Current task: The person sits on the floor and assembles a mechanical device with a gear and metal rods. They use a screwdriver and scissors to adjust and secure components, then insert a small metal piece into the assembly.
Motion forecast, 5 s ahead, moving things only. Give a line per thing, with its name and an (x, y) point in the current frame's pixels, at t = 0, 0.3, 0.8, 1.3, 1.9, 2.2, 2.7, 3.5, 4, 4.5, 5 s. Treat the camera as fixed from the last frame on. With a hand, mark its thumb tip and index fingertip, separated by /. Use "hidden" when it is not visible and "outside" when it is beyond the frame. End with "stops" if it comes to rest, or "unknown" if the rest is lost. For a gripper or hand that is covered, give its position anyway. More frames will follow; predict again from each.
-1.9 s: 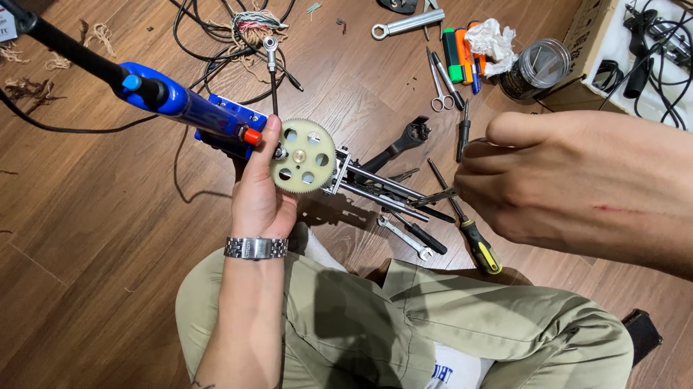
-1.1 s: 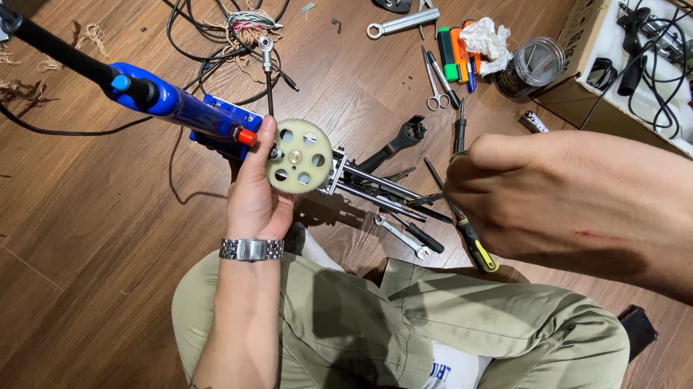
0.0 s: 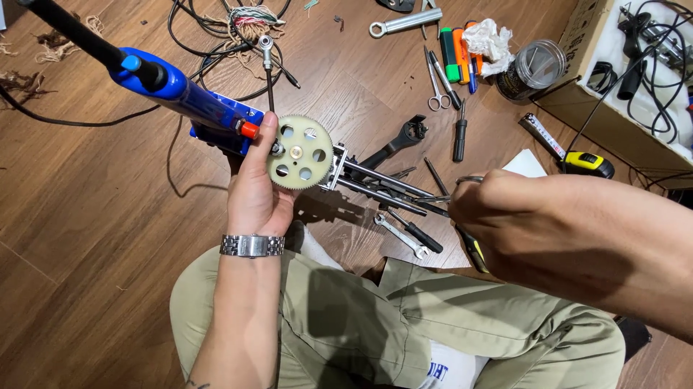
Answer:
long steel scissor-handled forceps: (444, 198) (451, 199) (513, 232) (498, 242) (487, 235) (485, 236) (484, 241) (487, 245) (491, 244) stops
right hand: (531, 233)/(527, 217) (534, 233)/(527, 205) (573, 271)/(524, 223) (527, 281)/(504, 239) (529, 270)/(507, 235) (564, 258)/(505, 229) (530, 284)/(504, 242) (535, 300)/(505, 246) (533, 300)/(503, 239) (523, 295)/(493, 243) (527, 284)/(505, 240)

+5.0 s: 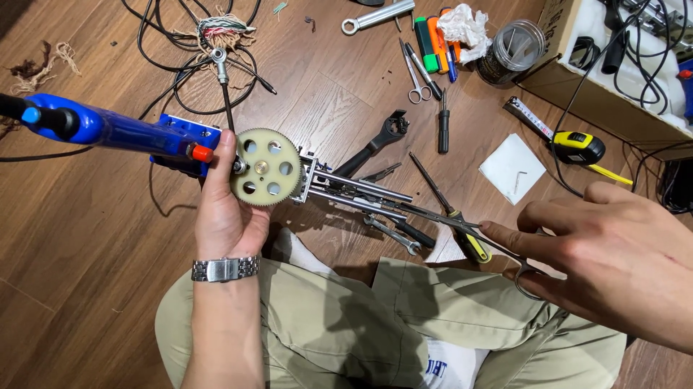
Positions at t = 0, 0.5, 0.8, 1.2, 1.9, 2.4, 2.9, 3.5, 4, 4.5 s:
blue tufting gun with gear and metal rods: (250, 164) (250, 164) (262, 156) (300, 137) (327, 127) (327, 128) (330, 129) stops
long steel scissor-handled forceps: (472, 231) (472, 230) (476, 228) (498, 240) (418, 256) (416, 253) (422, 249) (414, 244) (397, 250) (395, 250)
left hand: (229, 139)/(235, 133) (230, 137)/(233, 134) (254, 134)/(249, 128) (306, 113)/(303, 115) (337, 108)/(324, 98) (337, 108)/(326, 100) stops
right hand: (509, 272)/(486, 230) (530, 269)/(491, 222) (548, 230)/(496, 204) (561, 268)/(520, 228) (457, 253)/(480, 267) (456, 251)/(477, 264) (476, 238)/(486, 253) (463, 242)/(479, 253) (446, 242)/(462, 266) (441, 244)/(456, 259)

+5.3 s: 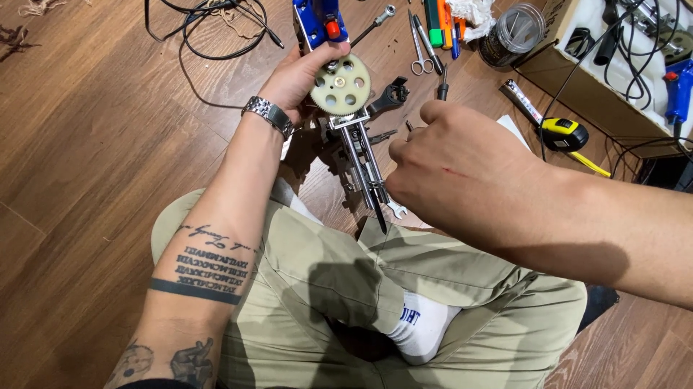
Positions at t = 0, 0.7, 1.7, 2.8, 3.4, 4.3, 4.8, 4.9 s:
long steel scissor-handled forceps: (382, 184) (397, 178) (398, 176) (396, 178) (386, 180) (393, 177) (388, 176) (387, 176)
right hand: (424, 180)/(435, 198) (454, 163)/(457, 183) (454, 154)/(452, 173) (453, 158)/(453, 180) (435, 175)/(445, 197) (440, 174)/(455, 187) (436, 174)/(443, 190) (429, 178)/(442, 192)

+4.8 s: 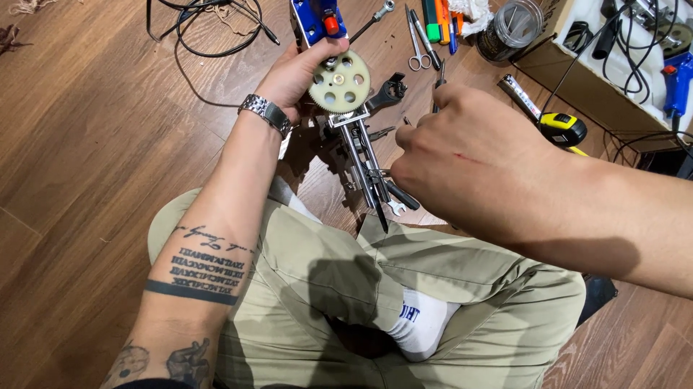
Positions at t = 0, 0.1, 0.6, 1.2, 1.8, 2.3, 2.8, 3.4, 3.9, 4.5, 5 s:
long steel scissor-handled forceps: (386, 173) (384, 173) (389, 179) (387, 180) (381, 183) (381, 183) (374, 186) (400, 179) (398, 177) (396, 180) (402, 185)
right hand: (434, 170)/(441, 187) (427, 175)/(440, 188) (437, 174)/(451, 187) (435, 174)/(442, 187) (427, 180)/(435, 193) (424, 179)/(436, 193) (420, 179)/(424, 201) (456, 161)/(458, 184) (457, 161)/(457, 180) (459, 159)/(458, 186) (456, 168)/(470, 193)

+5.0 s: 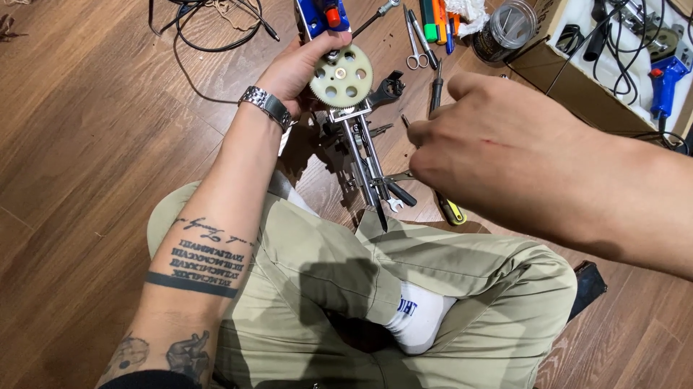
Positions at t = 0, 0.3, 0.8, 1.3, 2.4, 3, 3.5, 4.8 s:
blue tufting gun with gear and metal rods: (338, 68) (337, 68) (336, 67) (322, 34) (301, 34) (309, 50) (300, 56) (292, 67)
long steel scissor-handled forceps: (403, 175) (404, 187) (427, 196) (550, 151) (564, 94) (495, 162) (483, 194) (448, 185)
left hand: (350, 39)/(342, 41) (350, 39)/(344, 45) (349, 39)/(337, 44) (333, 2)/(325, 23) (294, 9)/(301, 27) (300, 29)/(304, 36) (291, 29)/(297, 33) (282, 41)/(275, 36)
right hand: (455, 158)/(469, 182) (446, 186)/(462, 197) (492, 202)/(474, 207) (589, 197)/(565, 132) (594, 138)/(571, 76) (520, 213)/(505, 160) (500, 242)/(493, 191) (462, 225)/(459, 180)

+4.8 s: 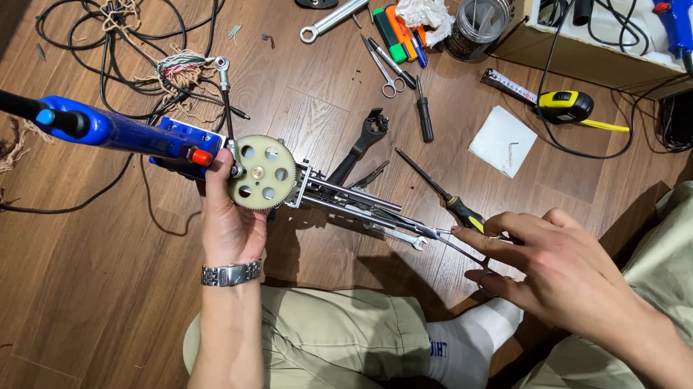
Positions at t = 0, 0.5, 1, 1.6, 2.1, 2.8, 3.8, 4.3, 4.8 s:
long steel scissor-handled forceps: (444, 238) (444, 240) (443, 239) (450, 238) (462, 247) (464, 242) (476, 247) (476, 247) (490, 257)
left hand: (225, 157)/(223, 143) (221, 158)/(222, 142) (221, 159)/(219, 143) (220, 159)/(219, 143) (212, 159)/(226, 145) stops
right hand: (471, 279)/(454, 230) (477, 281)/(457, 235) (478, 276)/(456, 237) (500, 272)/(469, 237) (492, 296)/(472, 240) (509, 280)/(473, 232) (521, 290)/(497, 247) (521, 290)/(496, 248) (529, 301)/(496, 261)

